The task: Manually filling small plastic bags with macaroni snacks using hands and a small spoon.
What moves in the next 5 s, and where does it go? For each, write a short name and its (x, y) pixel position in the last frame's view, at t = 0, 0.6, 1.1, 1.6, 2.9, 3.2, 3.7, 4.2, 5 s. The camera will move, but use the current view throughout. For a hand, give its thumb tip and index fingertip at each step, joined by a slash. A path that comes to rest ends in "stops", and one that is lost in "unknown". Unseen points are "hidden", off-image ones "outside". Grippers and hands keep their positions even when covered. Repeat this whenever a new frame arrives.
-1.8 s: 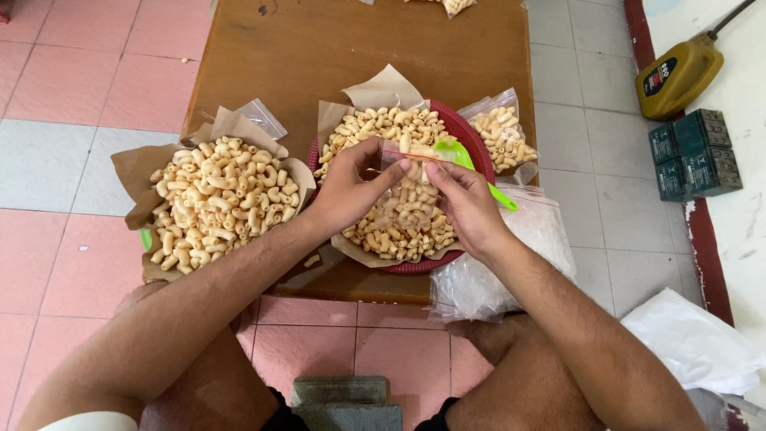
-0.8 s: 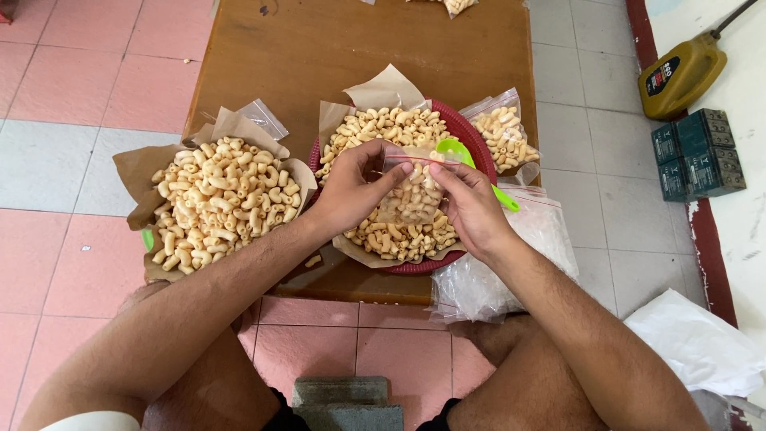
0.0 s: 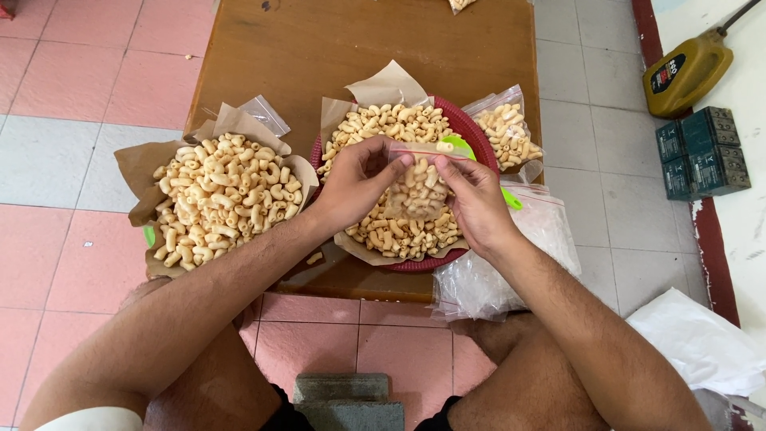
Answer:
left hand: (410, 159)/(412, 154) (406, 158)/(409, 153) (406, 153)/(406, 147) (406, 159)/(407, 154) (414, 167)/(415, 161) (415, 170)/(416, 163) (420, 178)/(422, 169) (422, 179)/(421, 171) (414, 170)/(417, 167)
right hand: (435, 157)/(426, 151) (442, 157)/(441, 150) (445, 156)/(444, 150) (428, 166)/(434, 144) (433, 166)/(434, 167) (433, 165)/(432, 164) (428, 174)/(428, 170) (438, 174)/(437, 168) (437, 168)/(437, 165)

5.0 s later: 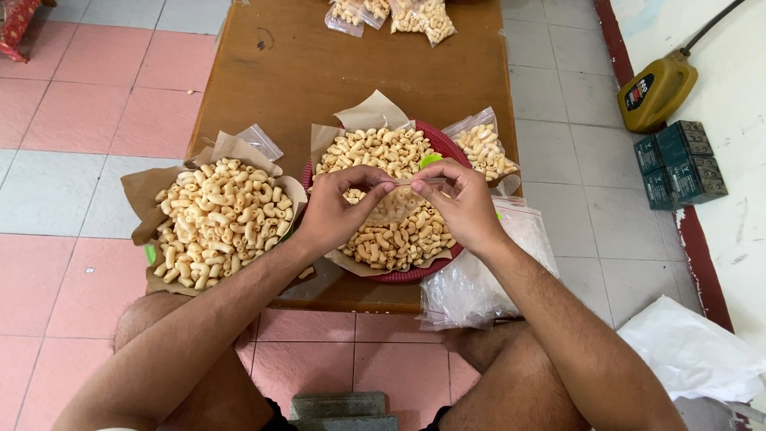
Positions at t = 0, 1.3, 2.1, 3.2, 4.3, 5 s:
small zip bag filled with macaroni snacks: (397, 202) (413, 201) (444, 146) (476, 129) (473, 162) (455, 160)
small zip bag filled with macaroni snacks: (482, 147) (482, 147) hidden (470, 118) (463, 114) (463, 114)
left hand: (390, 184)/(393, 181) (373, 169)/(375, 164) (384, 212)/(382, 188) (381, 204)/(378, 193) (345, 197)/(350, 223) (352, 208)/(354, 218)
right hand: (413, 183)/(413, 180) (409, 231)/(414, 173) (469, 149)/(485, 141) (502, 121)/(508, 121) (481, 179)/(479, 148) (526, 212)/(525, 197)

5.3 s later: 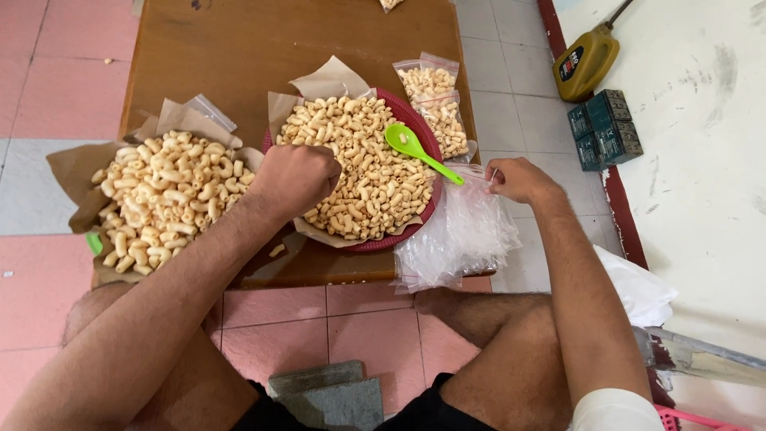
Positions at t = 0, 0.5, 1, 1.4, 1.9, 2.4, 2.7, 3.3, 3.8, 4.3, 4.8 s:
small clear zip bag: (476, 208) (478, 199) (387, 155) (352, 157) (349, 162) (344, 169) (334, 184) (329, 154) (329, 155) (317, 143) (318, 145)
green plastic spoon: (413, 147) (413, 147) (413, 147) (413, 147) (413, 147) (413, 147) (413, 147) (410, 146) (412, 147) (374, 123) (384, 151)
left hand: (325, 179)/(322, 185) (321, 176)/(316, 185) (368, 171)/(361, 124) (354, 151)/(352, 147) (360, 158)/(354, 149) (362, 202)/(362, 126) (359, 209)/(368, 157) (360, 175)/(338, 127) (355, 175)/(334, 124) (346, 159)/(316, 123) (347, 162)/(317, 122)
right hand: (490, 190)/(489, 182) (498, 175)/(500, 166) (407, 148)/(400, 147) (385, 146)/(376, 139) (372, 161)/(358, 148) (359, 189)/(354, 188) (362, 207)/(359, 207) (428, 174)/(423, 156) (432, 169)/(428, 151) (408, 141)/(393, 129) (416, 159)/(407, 156)

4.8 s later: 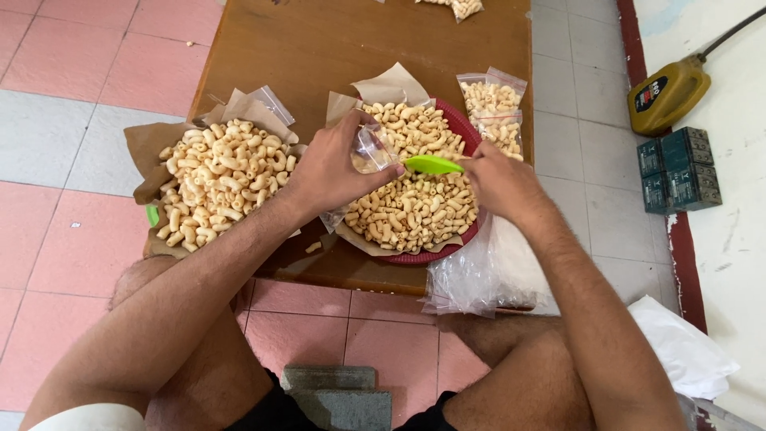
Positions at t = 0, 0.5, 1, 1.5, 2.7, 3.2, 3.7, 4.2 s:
small clear zip bag: (372, 153) (378, 171) (397, 199) (320, 168) (383, 175) (385, 176) (382, 171) (384, 162)
green plastic spoon: (436, 165) (427, 168) (423, 193) (398, 185) (464, 162) (457, 158) (441, 159) (417, 164)
left hand: (399, 175)/(375, 129) (393, 190)/(386, 137) (411, 205)/(418, 149) (410, 207)/(420, 155) (390, 190)/(387, 141) (390, 194)/(386, 145) (393, 191)/(385, 145) (413, 193)/(392, 140)
right hand: (468, 179)/(459, 174) (473, 179)/(461, 167) (423, 199)/(434, 187) (423, 197)/(438, 188) (491, 189)/(482, 171) (492, 183)/(478, 168) (490, 191)/(470, 170) (469, 199)/(449, 174)

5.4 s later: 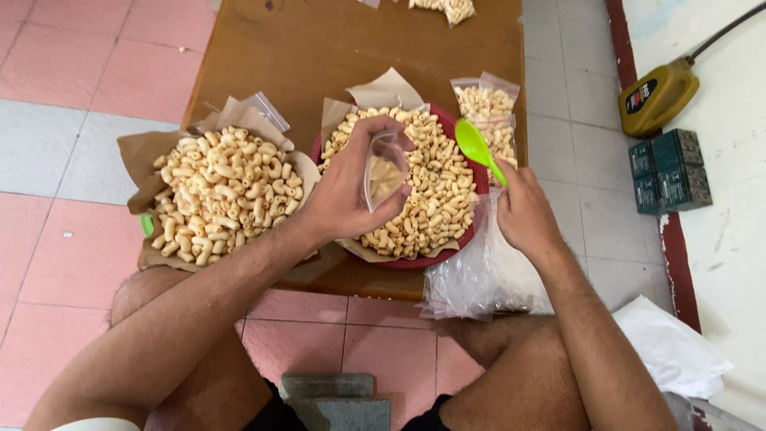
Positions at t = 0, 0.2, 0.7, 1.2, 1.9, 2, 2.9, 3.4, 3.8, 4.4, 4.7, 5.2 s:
small clear zip bag: (384, 171) (382, 163) (390, 174) (383, 168) (381, 163) (382, 158) (383, 162) (382, 167) (381, 167) (387, 159) (380, 152) (375, 150)
green plastic spoon: (478, 148) (474, 160) (461, 164) (445, 149) (443, 134) (466, 139) (457, 158) (427, 158) (424, 156) (462, 163) (452, 143) (422, 183)
left hand: (407, 186)/(397, 125) (403, 182)/(395, 118) (406, 198)/(399, 148) (398, 189)/(386, 145) (397, 184)/(390, 138) (396, 179)/(389, 132) (396, 181)/(387, 129) (398, 184)/(385, 138) (401, 185)/(386, 139) (403, 180)/(393, 130) (399, 171)/(387, 123) (394, 166)/(382, 111)
right hand: (504, 194)/(494, 162) (494, 199)/(485, 170) (495, 194)/(477, 176) (491, 205)/(472, 167) (492, 191)/(474, 150) (498, 191)/(488, 154) (498, 195)/(479, 171) (476, 203)/(451, 168) (480, 203)/(455, 168) (498, 205)/(479, 175) (504, 190)/(480, 163) (467, 205)/(449, 191)

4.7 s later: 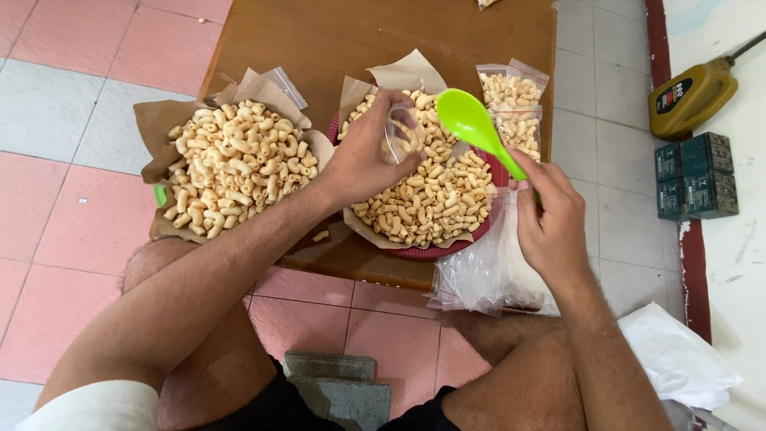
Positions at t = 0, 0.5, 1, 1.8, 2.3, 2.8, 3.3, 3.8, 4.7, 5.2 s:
small clear zip bag: (401, 134) (396, 132) (401, 150) (417, 155) (409, 149) (412, 148) (410, 150) (410, 152) (415, 158) (422, 154)
green plastic spoon: (478, 129) (440, 171) (471, 148) (487, 154) (463, 148) (462, 138) (497, 132) (473, 155) (492, 138) (495, 136)
left hand: (419, 155)/(410, 104) (414, 150)/(406, 91) (410, 180)/(415, 127) (432, 182)/(426, 134) (423, 175)/(415, 127) (424, 173)/(418, 127) (423, 173)/(419, 126) (422, 173)/(420, 127) (429, 184)/(423, 138) (434, 181)/(429, 138)
right hand: (528, 182)/(505, 152) (486, 196)/(467, 181) (508, 184)/(492, 163) (524, 199)/(516, 166) (498, 183)/(485, 156) (497, 171)/(481, 144) (527, 167)/(517, 146) (504, 186)/(484, 171) (543, 184)/(519, 161) (537, 177)/(520, 155)

